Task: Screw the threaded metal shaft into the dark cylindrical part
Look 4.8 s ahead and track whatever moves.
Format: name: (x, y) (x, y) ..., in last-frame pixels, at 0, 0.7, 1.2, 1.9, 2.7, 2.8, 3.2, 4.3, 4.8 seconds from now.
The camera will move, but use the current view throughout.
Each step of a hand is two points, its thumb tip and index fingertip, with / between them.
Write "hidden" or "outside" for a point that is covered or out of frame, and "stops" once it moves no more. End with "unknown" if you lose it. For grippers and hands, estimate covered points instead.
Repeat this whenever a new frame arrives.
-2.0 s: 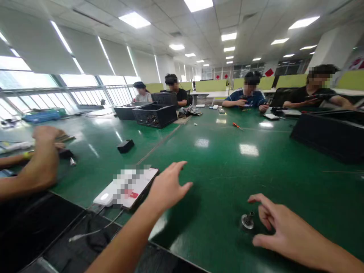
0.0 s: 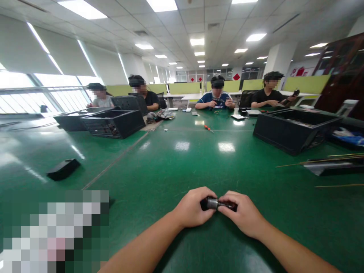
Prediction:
metal shaft with cylindrical head: (214, 203) (216, 208) (216, 209) (216, 210) (211, 206) (210, 205) (195, 184) hidden (140, 183)
dark coiled cylindrical sleeve: (223, 204) (225, 209) (225, 209) (225, 210) (227, 207) (230, 206) (235, 201) (232, 201) (186, 168)
left hand: (213, 211)/(217, 202) (220, 220)/(219, 205) (219, 221)/(219, 206) (219, 221)/(219, 207) (214, 216)/(213, 202) (213, 214)/(212, 201) (197, 190)/(196, 180) (164, 170)/(158, 159) (186, 171)/(186, 169)
right hand: (219, 207)/(217, 208) (221, 211)/(219, 212) (221, 212)/(219, 213) (221, 212)/(219, 213) (225, 211)/(224, 210) (227, 209)/(225, 209) (230, 204)/(228, 203) (226, 203)/(224, 203) (225, 203)/(216, 204)

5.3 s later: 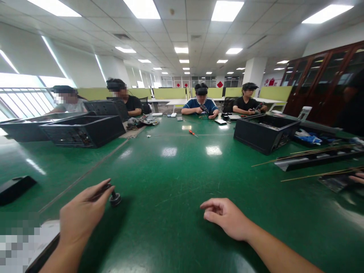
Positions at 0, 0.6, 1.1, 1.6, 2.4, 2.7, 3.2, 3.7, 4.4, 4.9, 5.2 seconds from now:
metal shaft with cylindrical head: (114, 198) (114, 198) (114, 198) (117, 199) (195, 216) (197, 217) (195, 215) (192, 213) (131, 180) (122, 192) (122, 192)
dark coiled cylindrical sleeve: (106, 187) (102, 189) (105, 187) (114, 195) (204, 214) (207, 215) (209, 213) (213, 210) (218, 204) (216, 209) (211, 212)
left hand: (112, 187)/(111, 183) (107, 188)/(100, 185) (109, 187)/(102, 181) (124, 200)/(122, 192) (195, 222)/(202, 210) (199, 224)/(205, 214) (194, 223)/(201, 210) (193, 222)/(198, 208) (137, 181)/(133, 176) (143, 181)/(130, 167) (210, 225)/(218, 216)
right hand: (203, 216)/(199, 210) (204, 220)/(199, 213) (204, 222)/(198, 215) (204, 221)/(198, 213) (206, 221)/(202, 212) (203, 220)/(200, 217) (208, 217)/(205, 215) (209, 215)/(206, 213) (215, 207)/(212, 204) (210, 214)/(204, 209) (207, 219)/(204, 191)

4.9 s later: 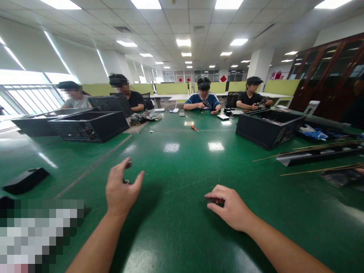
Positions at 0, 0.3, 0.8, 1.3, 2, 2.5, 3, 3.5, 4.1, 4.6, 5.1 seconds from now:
metal shaft with cylindrical head: (126, 182) (126, 182) (126, 182) (126, 182) (188, 199) (194, 206) (193, 205) (190, 202) (189, 200) (136, 169) (105, 181)
dark coiled cylindrical sleeve: (215, 200) (210, 203) (120, 175) (149, 185) (194, 201) (205, 208) (204, 207) (212, 202) (214, 201) (212, 202) (210, 204)
left hand: (145, 173)/(132, 160) (209, 215)/(216, 207) (124, 168)/(118, 165) unknown
right hand: (209, 205)/(204, 200) (206, 209)/(203, 183) (208, 210)/(204, 185) (208, 212)/(203, 187) (208, 209)/(206, 186) (206, 215)/(201, 209) (207, 210)/(203, 209) (210, 207)/(207, 206) (211, 204)/(208, 203) (210, 208)/(208, 205) (206, 206)/(210, 213)

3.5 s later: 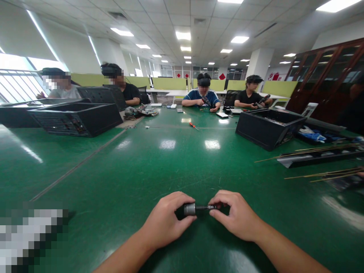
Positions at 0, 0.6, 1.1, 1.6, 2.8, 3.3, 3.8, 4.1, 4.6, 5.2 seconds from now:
metal shaft with cylindrical head: (192, 209) (190, 206) (129, 169) (91, 182) (100, 190) (100, 190) (96, 185) (119, 180) (196, 210) (199, 213)
dark coiled cylindrical sleeve: (214, 207) (217, 205) (214, 207) (212, 209) hidden hidden (89, 182) (113, 176) (198, 206) (207, 212)
left hand: (193, 217)/(196, 205) (191, 214)/(194, 203) (136, 169)/(133, 164) (106, 174)/(101, 169) unknown
right hand: (212, 213)/(209, 211) (214, 209)/(211, 208) (213, 213)/(210, 210) (209, 212)/(213, 219) (206, 215)/(205, 220) (207, 217)/(205, 220) (207, 218)/(205, 219) (208, 218)/(205, 218) (211, 220)/(206, 191) (208, 222)/(205, 213)

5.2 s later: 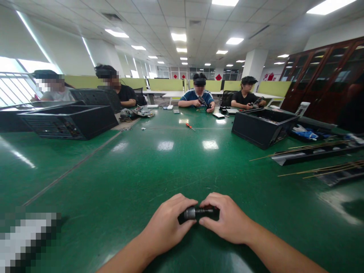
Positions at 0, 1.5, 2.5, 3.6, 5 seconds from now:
metal shaft with cylindrical head: (192, 213) (188, 213) (186, 210) hidden (106, 189)
dark coiled cylindrical sleeve: (201, 212) (200, 211) (208, 207) (209, 209) (204, 210)
right hand: (203, 221)/(199, 213) (205, 215)/(204, 214) (208, 212)/(206, 211) (209, 215)/(208, 213) (199, 218)/(200, 219)

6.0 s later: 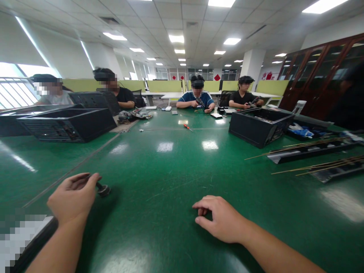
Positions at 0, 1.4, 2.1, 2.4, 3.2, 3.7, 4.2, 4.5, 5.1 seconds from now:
metal shaft with cylindrical head: (103, 190) (145, 182) (183, 214) (184, 215) (184, 213) (183, 212) (182, 211) (181, 209) (179, 207)
dark coiled cylindrical sleeve: (93, 179) (143, 177) (193, 212) (194, 213) (194, 212) (194, 211) (197, 209) (199, 207) (201, 204)
left hand: (99, 173)/(89, 173) (155, 185)/(152, 180) (184, 222)/(190, 209) (186, 222)/(192, 209) (185, 221)/(191, 208) (184, 218)/(190, 207) (183, 217)/(189, 205) (182, 216)/(187, 204) (181, 213)/(186, 202)
right hand: (198, 221)/(191, 212) (202, 210)/(197, 192) (200, 221)/(194, 205) (196, 221)/(191, 215) (198, 217)/(194, 215) (199, 215)/(196, 212) (200, 213)/(197, 211) (201, 212)/(198, 210) (202, 208)/(200, 206)

